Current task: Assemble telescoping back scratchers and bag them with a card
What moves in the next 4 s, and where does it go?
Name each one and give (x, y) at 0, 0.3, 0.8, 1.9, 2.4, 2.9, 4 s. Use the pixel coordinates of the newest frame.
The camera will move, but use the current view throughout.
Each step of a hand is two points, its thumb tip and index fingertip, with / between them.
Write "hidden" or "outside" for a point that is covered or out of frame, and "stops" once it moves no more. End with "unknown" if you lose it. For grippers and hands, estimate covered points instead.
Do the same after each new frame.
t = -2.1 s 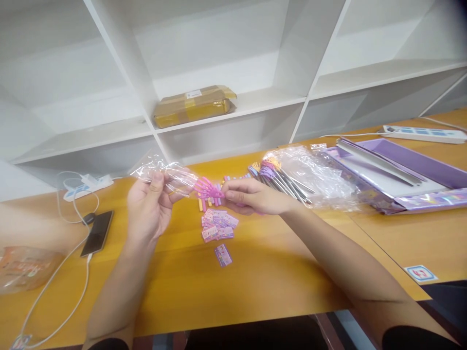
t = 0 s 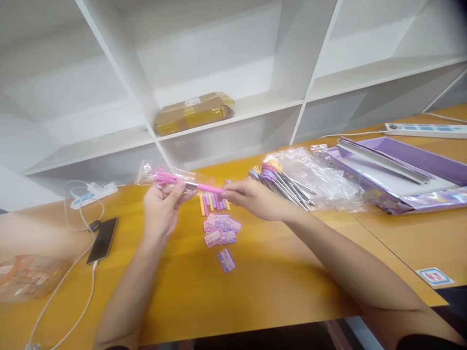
pink back scratcher: (188, 185) (188, 184) (178, 184) (175, 179) (195, 173) (207, 167) (202, 167)
clear plastic bag: (166, 179) (155, 178) (156, 182) (168, 173) (191, 167) (202, 157) (193, 152)
left hand: (186, 182)/(181, 185) (193, 182)/(190, 185) (195, 183)/(193, 185) (205, 195)/(205, 203) (211, 194)/(214, 195) (219, 204)/(223, 201) (219, 207)/(222, 200)
right hand: (218, 194)/(229, 206) (219, 193)/(219, 195) (219, 192)/(222, 191) (218, 209)/(216, 211) (213, 218)/(214, 216) (215, 207)/(218, 207) (212, 212)/(222, 220)

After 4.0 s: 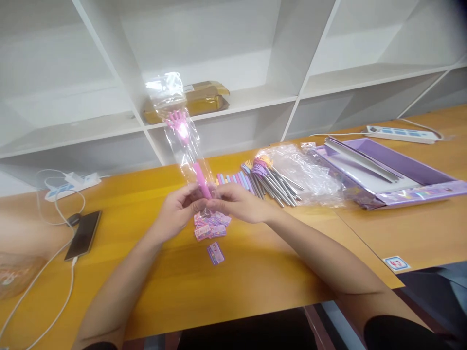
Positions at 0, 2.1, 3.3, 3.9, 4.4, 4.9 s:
pink back scratcher: (193, 158) (187, 234) (187, 235) (178, 242) (180, 243) (178, 247)
clear plastic bag: (185, 141) (189, 223) (187, 223) (178, 228) (179, 230) (177, 233)
purple printed card: hidden hidden hidden (179, 188) (178, 200) (173, 209)
left hand: (211, 200)/(213, 194) (191, 187)/(181, 206) (184, 183)/(187, 182) (174, 184)/(176, 174) (170, 185)/(179, 168) (167, 187)/(177, 170)
right hand: (203, 206)/(213, 214) (189, 236)/(190, 211) unknown

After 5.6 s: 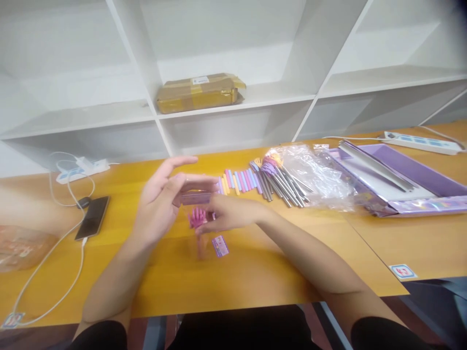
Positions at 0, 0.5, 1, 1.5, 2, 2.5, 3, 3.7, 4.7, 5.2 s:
pink back scratcher: (199, 229) (214, 216) (213, 217) (214, 211) (211, 199) (217, 197) (267, 183) (252, 166) (346, 166) (387, 167)
clear plastic bag: (199, 218) (204, 207) (203, 209) (205, 204) (205, 195) (212, 193) (258, 174) (266, 148) (363, 152) (385, 164)
purple printed card: (196, 197) (193, 172) (194, 179) (191, 175) (198, 173) (202, 177) (227, 142) (230, 111) hidden hidden
left hand: (186, 173)/(195, 162) (195, 178)/(198, 168) (190, 166)/(194, 174) (202, 170)/(197, 168) (198, 167)/(205, 173) (192, 172)/(209, 181) (220, 179)/(221, 174) (236, 191)/(229, 198) (228, 195)/(229, 203) (211, 184)/(212, 190)
right hand: (196, 235)/(197, 226) (196, 213)/(200, 222) (195, 219)/(203, 225) (196, 215)/(200, 219) (196, 190)/(201, 204) (207, 174)/(206, 205) (223, 144)/(212, 145) (222, 169)/(232, 169) (355, 163)/(358, 158) (283, 167)/(289, 170)

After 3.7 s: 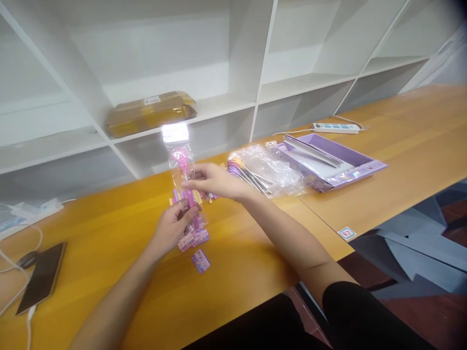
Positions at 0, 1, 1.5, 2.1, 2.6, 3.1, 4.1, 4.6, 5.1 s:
pink back scratcher: (188, 190) (275, 170) (302, 163) stops
clear plastic bag: (184, 177) (295, 148) (300, 162) stops
telescoping metal rod with yellow claw: hidden hidden hidden (255, 163) (223, 155) (207, 160) (205, 165) (197, 170) (199, 171)
yellow handle grip: hidden (165, 204) (165, 204) (168, 211) (160, 192) (149, 196) (132, 198) (117, 203) (118, 205)
left hand: (199, 206)/(197, 214) (192, 213)/(197, 219) (178, 203)/(182, 209) (171, 208)/(169, 206) (160, 197)/(163, 201) (159, 198)/(167, 190) (149, 198)/(157, 187) (135, 199)/(143, 189) (138, 201)/(146, 190)
right hand: (177, 190)/(189, 188) (296, 156)/(298, 152) (245, 171)/(250, 172) (248, 158)/(251, 160) (217, 144)/(223, 138) (210, 140)/(216, 148) (212, 152)/(209, 157) (212, 168)/(214, 166) (213, 166)/(215, 168)

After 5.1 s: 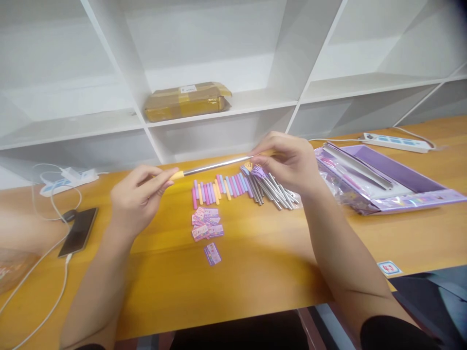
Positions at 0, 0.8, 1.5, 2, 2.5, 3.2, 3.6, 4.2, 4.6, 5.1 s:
telescoping metal rod with yellow claw: (233, 161) (231, 164) (228, 170) (223, 174) (221, 176) (210, 177) (206, 183) (209, 174) (206, 153) (216, 143)
yellow handle grip: (175, 176) (176, 178) (183, 181) (187, 183) (189, 185) (173, 183) hidden hidden hidden hidden
left hand: (168, 181)/(179, 171) (171, 183)/(180, 173) (177, 186)/(187, 177) (183, 187)/(192, 179) (184, 189)/(194, 180) (170, 186)/(176, 179) (187, 192)/(186, 187) (174, 181)/(180, 180) (137, 166)/(139, 164) (112, 163)/(108, 164)
right hand: (250, 158)/(251, 161) (245, 165)/(246, 166) (237, 170)/(238, 172) (232, 173)/(232, 176) (230, 176)/(230, 179) (223, 176)/(217, 172) (222, 180)/(215, 183) (229, 166)/(231, 176) (266, 141)/(268, 150) (313, 125)/(320, 133)

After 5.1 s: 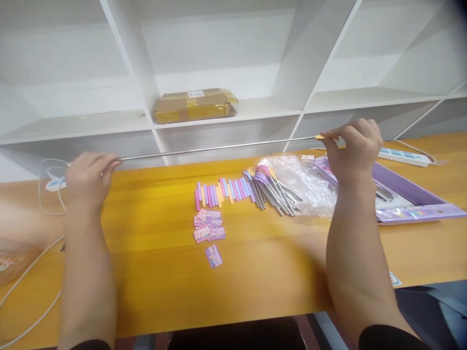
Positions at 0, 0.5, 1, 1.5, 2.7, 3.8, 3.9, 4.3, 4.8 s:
telescoping metal rod with yellow claw: (223, 147) (224, 146) (221, 148) (222, 148) (227, 157) (214, 192) (214, 192) (214, 191) (222, 170)
yellow handle grip: hidden (71, 163) hidden hidden (99, 185) (147, 201) (148, 201) (146, 203) (119, 184)
left hand: (122, 161)/(118, 161) (124, 159)/(121, 158) (127, 162)/(123, 162) (123, 160)/(121, 162) (153, 175)/(163, 172) (196, 194)/(203, 194) (197, 193)/(201, 194) (197, 193)/(199, 197) (176, 177)/(182, 176)
right hand: (317, 134)/(324, 141) (316, 137)/(318, 138) (311, 136)/(310, 140) (318, 132)/(317, 134) (290, 142)/(282, 147) (225, 188)/(227, 200) (223, 188)/(225, 196) (224, 186)/(225, 194) (248, 165)/(246, 174)

